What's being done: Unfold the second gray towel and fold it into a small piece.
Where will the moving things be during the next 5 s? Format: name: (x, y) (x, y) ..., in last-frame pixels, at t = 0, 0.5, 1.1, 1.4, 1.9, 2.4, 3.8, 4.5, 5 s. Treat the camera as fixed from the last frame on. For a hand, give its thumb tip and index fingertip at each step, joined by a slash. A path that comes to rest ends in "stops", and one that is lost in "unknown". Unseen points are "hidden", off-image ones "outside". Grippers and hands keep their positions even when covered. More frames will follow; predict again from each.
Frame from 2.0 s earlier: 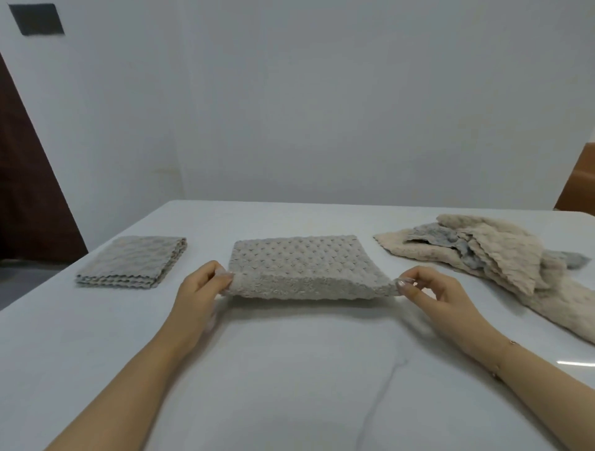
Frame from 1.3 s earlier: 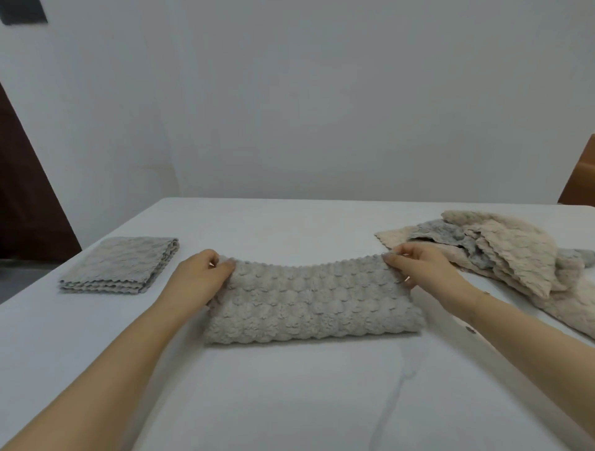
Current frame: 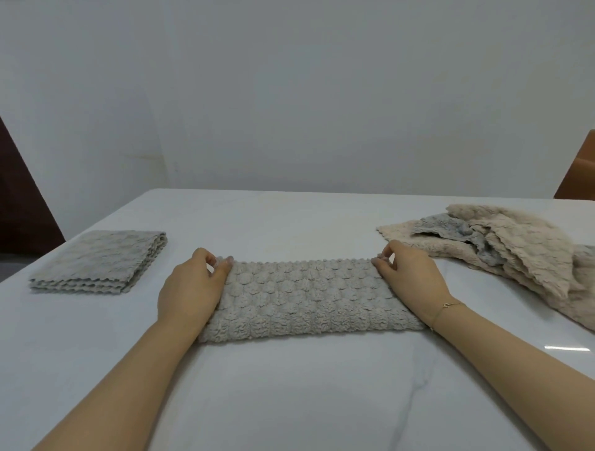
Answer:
gray textured towel: (309, 298) (302, 301) (301, 302) (310, 301) (310, 301) (310, 301) (298, 294) (315, 329) (308, 325)
left hand: (228, 252)/(216, 265) (206, 307)/(197, 336) (200, 325)/(188, 345) (226, 271)/(225, 278) (276, 281)/(273, 257) (259, 276)/(239, 257) (356, 283)/(345, 300) (267, 287)/(267, 288) (235, 254)/(228, 259)
right hand: (375, 255)/(384, 257) (316, 303)/(309, 272) (317, 305)/(308, 271) (328, 282)/(322, 246) (334, 289)/(340, 258) (375, 288)/(372, 259) (393, 304)/(383, 286) (380, 311)/(386, 319) (376, 306)/(386, 307)

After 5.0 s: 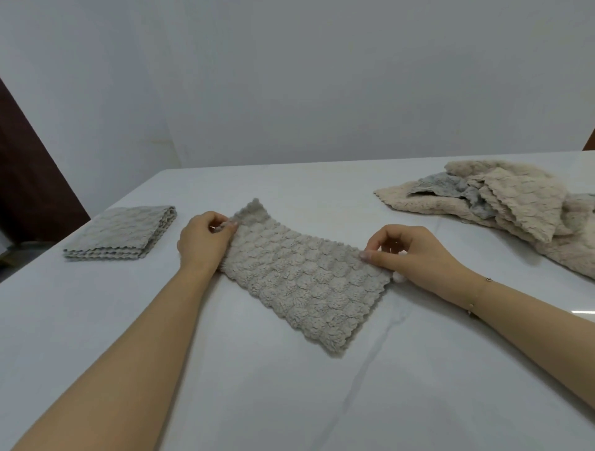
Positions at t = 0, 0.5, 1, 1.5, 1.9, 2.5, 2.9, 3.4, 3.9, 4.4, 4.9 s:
gray textured towel: (299, 277) (296, 273) (298, 277) (279, 265) (294, 269) (294, 264) (288, 258) (257, 248) (256, 250) (258, 252) (263, 253)
left hand: (234, 221)/(229, 225) (225, 222)/(221, 226) (290, 223)/(287, 218) (354, 281)/(345, 238) (365, 324)/(361, 311) (315, 266)/(310, 294) (262, 229)/(272, 225) (227, 231)/(223, 217) (201, 224)/(206, 227) (207, 229)/(206, 221) (268, 251)/(269, 226)
right hand: (359, 257)/(369, 258) (353, 253)/(363, 255) (358, 263)/(361, 254) (371, 269)/(358, 249) (381, 272)/(360, 248) (370, 264)/(363, 257) (316, 209)/(314, 208) (272, 218)/(275, 201) (276, 228)/(273, 210) (274, 228)/(276, 210) (279, 242)/(282, 221)

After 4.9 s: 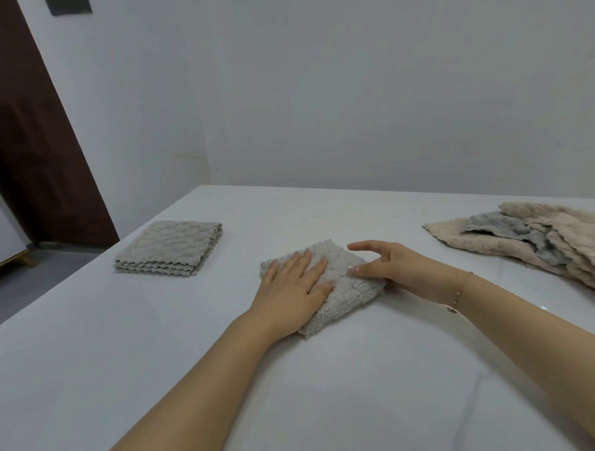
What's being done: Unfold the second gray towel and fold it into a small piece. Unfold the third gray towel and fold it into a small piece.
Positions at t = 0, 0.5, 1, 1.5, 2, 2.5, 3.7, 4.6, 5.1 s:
gray textured towel: (333, 284) (323, 286) (323, 286) (325, 285) (324, 244) (307, 197) (301, 200) stops
gray textured towel: (507, 227) (507, 227) (507, 227) (507, 227) (507, 227) (507, 227) (507, 227) (507, 227) (520, 236)
bunch of beige towels: (553, 238) (553, 238) (553, 238) (553, 238) (553, 238) (553, 238) (553, 238) (553, 238) (563, 273)
left hand: (330, 280)/(327, 253) (339, 286)/(326, 252) (303, 277)/(285, 252) (275, 252)/(270, 235) (274, 245)/(271, 248) (285, 229)/(280, 220) (280, 224)/(273, 216) (421, 260)/(416, 248) (544, 226)/(531, 224)
right hand: (347, 273)/(343, 250) (358, 280)/(359, 257) (312, 270)/(304, 247) (333, 243)/(371, 261) (333, 239)/(333, 237) (315, 191)/(313, 193) (346, 208)/(346, 198) (519, 220)/(508, 212) (569, 228)/(548, 222)

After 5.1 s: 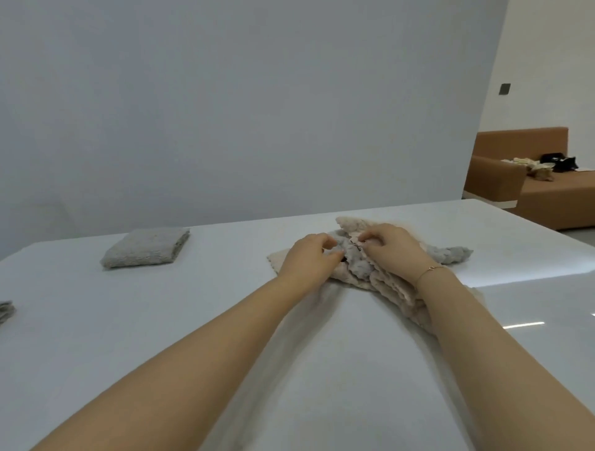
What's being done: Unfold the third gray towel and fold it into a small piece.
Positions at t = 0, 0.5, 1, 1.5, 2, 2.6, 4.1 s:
gray textured towel: (351, 253) (346, 249) (262, 240) (227, 284) (207, 282) (150, 319) (116, 315)
bunch of beige towels: (400, 277) (395, 278) (367, 276) (374, 271) (383, 272) (386, 270) (356, 274)
left hand: (342, 248)/(338, 246) (330, 235)/(331, 244) (215, 230)/(226, 222) (156, 269)/(153, 259) (220, 273)/(209, 296) (151, 309)/(148, 328) (109, 303)/(91, 328)
right hand: (368, 245)/(356, 241) (373, 236)/(362, 237) (342, 238)/(339, 242) (284, 278)/(301, 258) (300, 281)/(316, 265) (278, 273)/(286, 259) (152, 255)/(158, 238)

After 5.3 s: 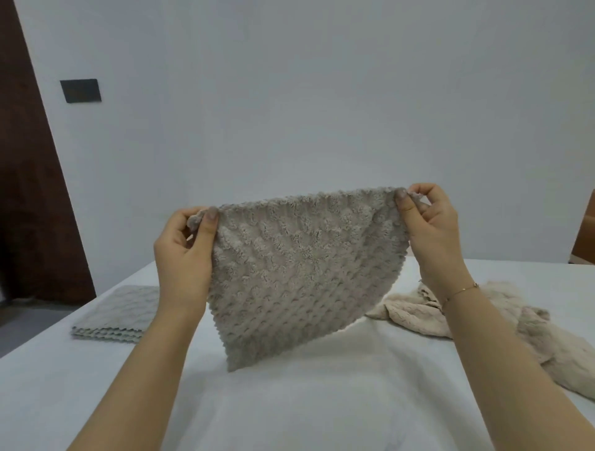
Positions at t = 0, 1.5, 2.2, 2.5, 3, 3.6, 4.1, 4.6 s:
gray textured towel: (302, 265) (256, 408) (256, 408) (252, 409) (248, 416) (260, 374) (261, 377) (261, 371)
left hand: (214, 206)/(217, 215) (234, 342)/(237, 335) outside outside (144, 442)/outside (201, 335)/(186, 351) (193, 344)/(186, 346) (194, 340)/(179, 341)
right hand: (399, 188)/(405, 193) (323, 323)/(313, 318) outside/(320, 435) outside/(333, 443) (351, 419)/(361, 435) (323, 340)/(327, 331) (330, 331)/(339, 345) (330, 328)/(341, 339)

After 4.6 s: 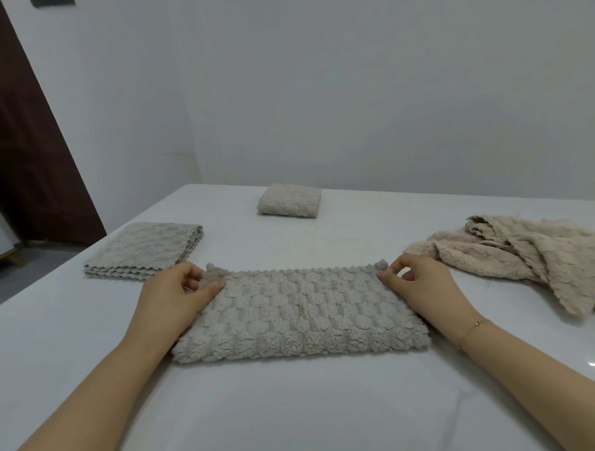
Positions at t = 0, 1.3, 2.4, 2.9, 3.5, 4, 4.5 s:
gray textured towel: (300, 312) (287, 312) (297, 311) (293, 318) (306, 335) (313, 355) (294, 330)
left hand: (224, 279)/(208, 280) (218, 303)/(221, 271) (430, 348)/(409, 334) (395, 294)/(394, 307) (267, 315)/(269, 300) (299, 351)/(284, 367) (237, 290)/(225, 272)
right hand: (377, 268)/(390, 280) (345, 285)/(341, 252) (423, 285)/(402, 268) (437, 303)/(406, 268) (378, 316)/(359, 298) (376, 335)/(368, 304) (338, 281)/(324, 249)

